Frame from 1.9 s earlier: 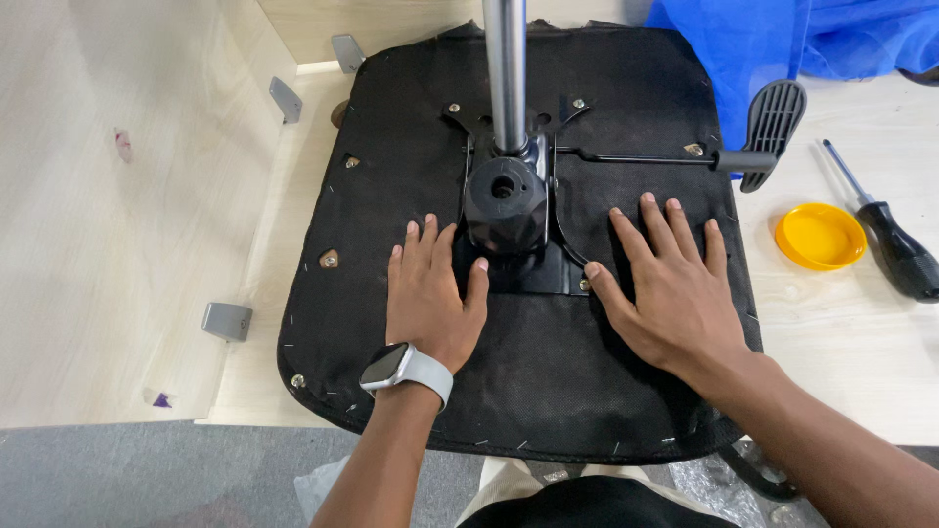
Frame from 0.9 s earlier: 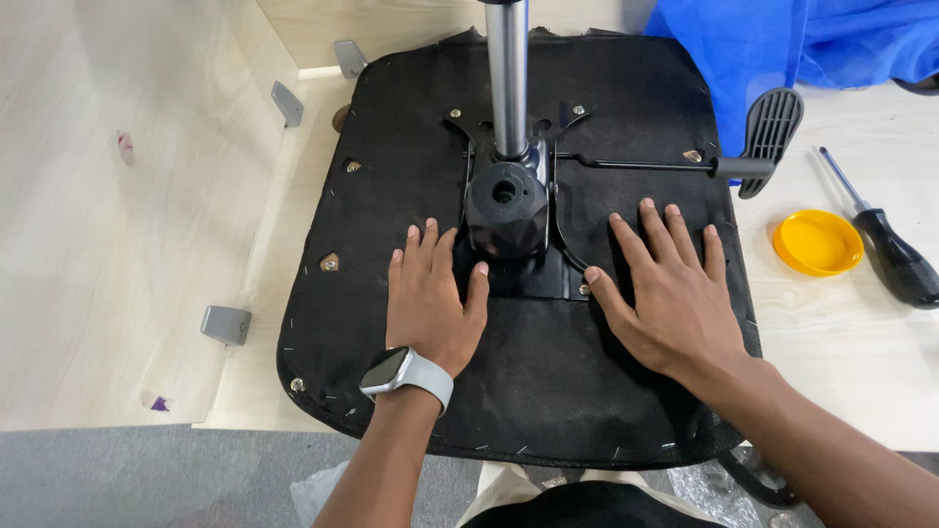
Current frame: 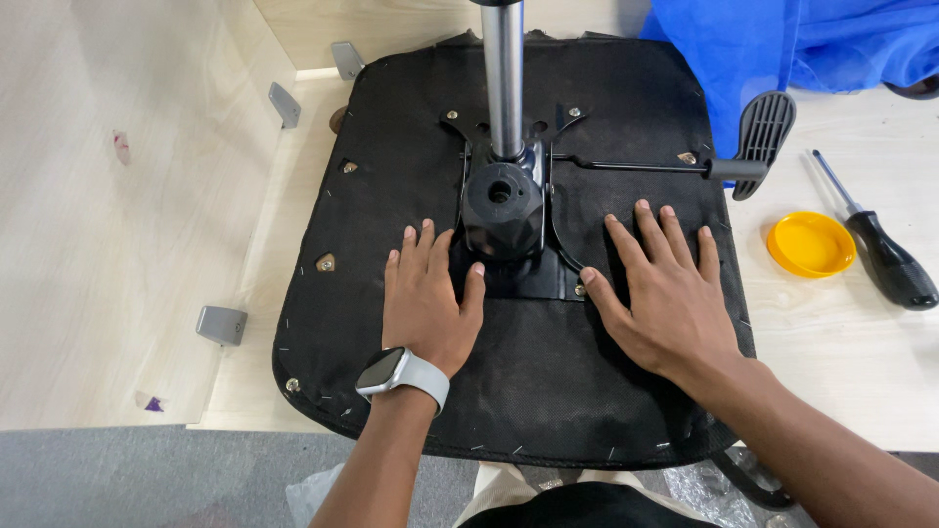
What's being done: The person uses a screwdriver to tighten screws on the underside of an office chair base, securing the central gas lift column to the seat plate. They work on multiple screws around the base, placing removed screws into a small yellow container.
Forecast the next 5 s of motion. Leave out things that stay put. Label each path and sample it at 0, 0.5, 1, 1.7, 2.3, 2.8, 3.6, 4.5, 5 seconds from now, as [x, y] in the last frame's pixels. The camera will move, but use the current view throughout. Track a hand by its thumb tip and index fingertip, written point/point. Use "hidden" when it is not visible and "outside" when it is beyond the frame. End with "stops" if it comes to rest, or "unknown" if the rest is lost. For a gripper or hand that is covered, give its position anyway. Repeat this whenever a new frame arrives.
black-handled screwdriver: [873, 239] [873, 239] [873, 239] [873, 239] [889, 237] [925, 178] [863, 36] outside outside
left hand: [476, 267]/[442, 233] [476, 267]/[442, 233] [476, 266]/[442, 232] [547, 312]/[540, 311] [662, 300]/[642, 245] [674, 284]/[653, 229] [558, 122]/[561, 112] [524, 95]/[517, 89] [540, 121]/[537, 96]
right hand: [589, 276]/[616, 216] [589, 277]/[617, 215] [590, 277]/[619, 217] [859, 196]/[862, 171] [889, 274]/[910, 237] outside [878, 62]/[924, 15] outside outside

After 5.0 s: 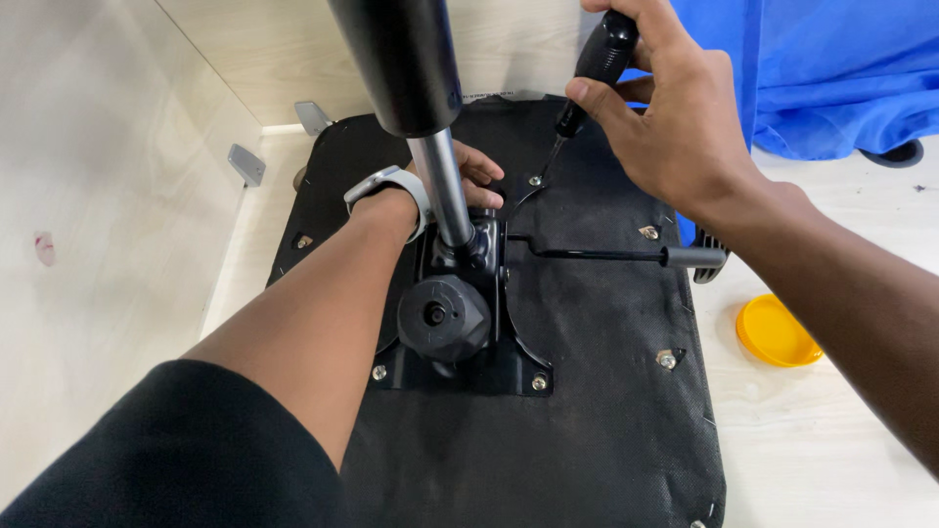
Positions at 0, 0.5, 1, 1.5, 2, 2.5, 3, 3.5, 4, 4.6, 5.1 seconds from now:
black-handled screwdriver: [581, 103] [565, 98] [544, 93] [537, 89] [534, 88] [536, 87] [525, 94] [529, 94] [532, 99] [536, 104] [539, 116]
left hand: [502, 208]/[501, 176] [498, 222]/[515, 168] [497, 222]/[523, 173] [492, 221]/[523, 174] [491, 225]/[519, 167] [493, 224]/[520, 167] [490, 223]/[520, 171] [493, 223]/[506, 165] [489, 223]/[490, 176] [483, 224]/[485, 186] [478, 213]/[475, 194]
right hand: [573, 83]/outside [567, 80]/[587, 49] [540, 64]/[564, 43] [541, 60]/[575, 54] [516, 43]/[540, 30] [527, 38]/[551, 39] [516, 50]/[543, 59] [507, 50]/[544, 27] [523, 48]/outside [538, 46]/outside [523, 71]/[513, 24]

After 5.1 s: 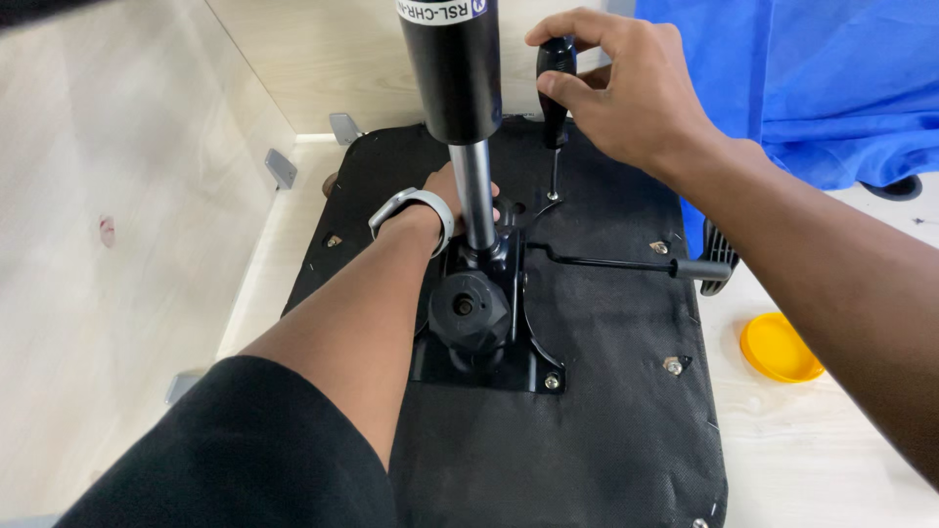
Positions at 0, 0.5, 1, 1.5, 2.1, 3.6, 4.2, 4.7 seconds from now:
black-handled screwdriver: [555, 119] [565, 120] [575, 124] [578, 124] [569, 124] [565, 134] [564, 129] [566, 122]
small silver screw: [553, 197] [565, 195] [579, 196] [578, 195] [573, 193] stops
left hand: [490, 213]/[489, 196] [461, 213]/[463, 203] [455, 219]/[459, 211] [492, 213]/[487, 198] [489, 215]/[481, 206] [482, 219]/[477, 209] [484, 220]/[475, 210] [482, 203]/[481, 203]
right hand: [541, 79]/[535, 37] [568, 79]/[541, 40] [556, 94]/[542, 50] [573, 82]/[553, 47] [554, 88]/[539, 42] [542, 103]/[536, 59] [546, 105]/[548, 64] [562, 88]/[561, 23]

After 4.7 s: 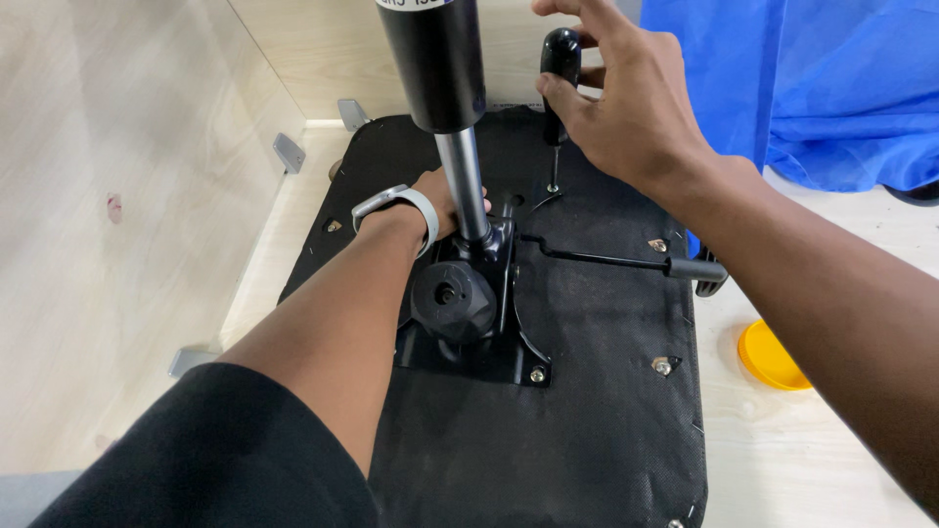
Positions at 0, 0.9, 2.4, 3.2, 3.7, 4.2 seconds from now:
left hand: [482, 196]/[482, 196] [484, 204]/[479, 196] [486, 213]/[478, 194] stops
right hand: [551, 83]/[550, 16] [544, 72]/[545, 8] [538, 76]/[524, 25] [528, 79]/[524, 36] [556, 79]/[538, 27] [543, 82]/[534, 27]

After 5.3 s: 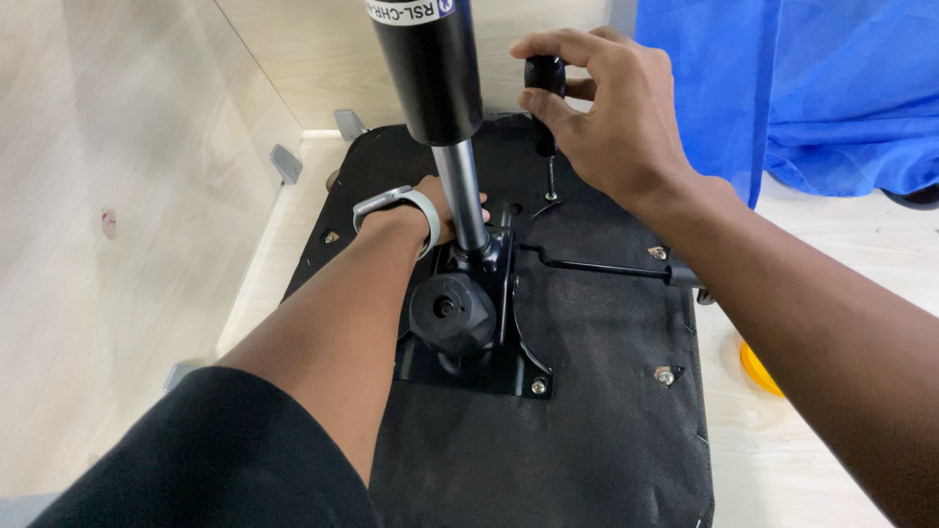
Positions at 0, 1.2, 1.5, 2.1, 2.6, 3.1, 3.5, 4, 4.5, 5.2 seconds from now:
left hand: [486, 214]/[481, 204] [466, 187]/[476, 190] [466, 187]/[476, 190] [477, 204]/[480, 194] [467, 185]/[476, 183] [473, 193]/[479, 191] [474, 192]/[479, 191] [482, 217]/[477, 204] [467, 186]/[475, 185] [463, 185]/[474, 187]
right hand: [524, 94]/[517, 47] [557, 96]/[538, 49] [535, 91]/[533, 50] [556, 83]/[553, 41] [532, 95]/[533, 56] [553, 83]/[533, 24] [541, 84]/[545, 40] [546, 85]/[543, 20] [558, 91]/[552, 47] [544, 84]/[541, 40]

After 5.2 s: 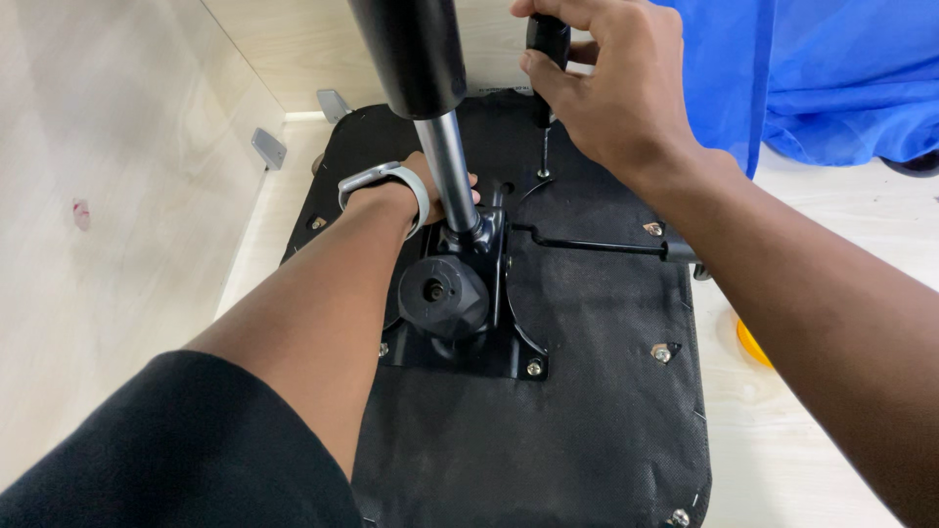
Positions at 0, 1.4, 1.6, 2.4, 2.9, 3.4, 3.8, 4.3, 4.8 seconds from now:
left hand: [452, 167]/[464, 169] [448, 162]/[464, 166] [460, 167]/[470, 169] [454, 165]/[469, 170] [461, 199]/[460, 189] [463, 201]/[462, 191] [450, 174]/[462, 176] stops
right hand: [529, 55]/[523, 6] [544, 53]/outside [520, 58]/[533, 13] [544, 54]/outside [531, 58]/[515, 16] [541, 57]/[517, 1] [544, 52]/[567, 11] [554, 59]/outside [529, 56]/[533, 12]

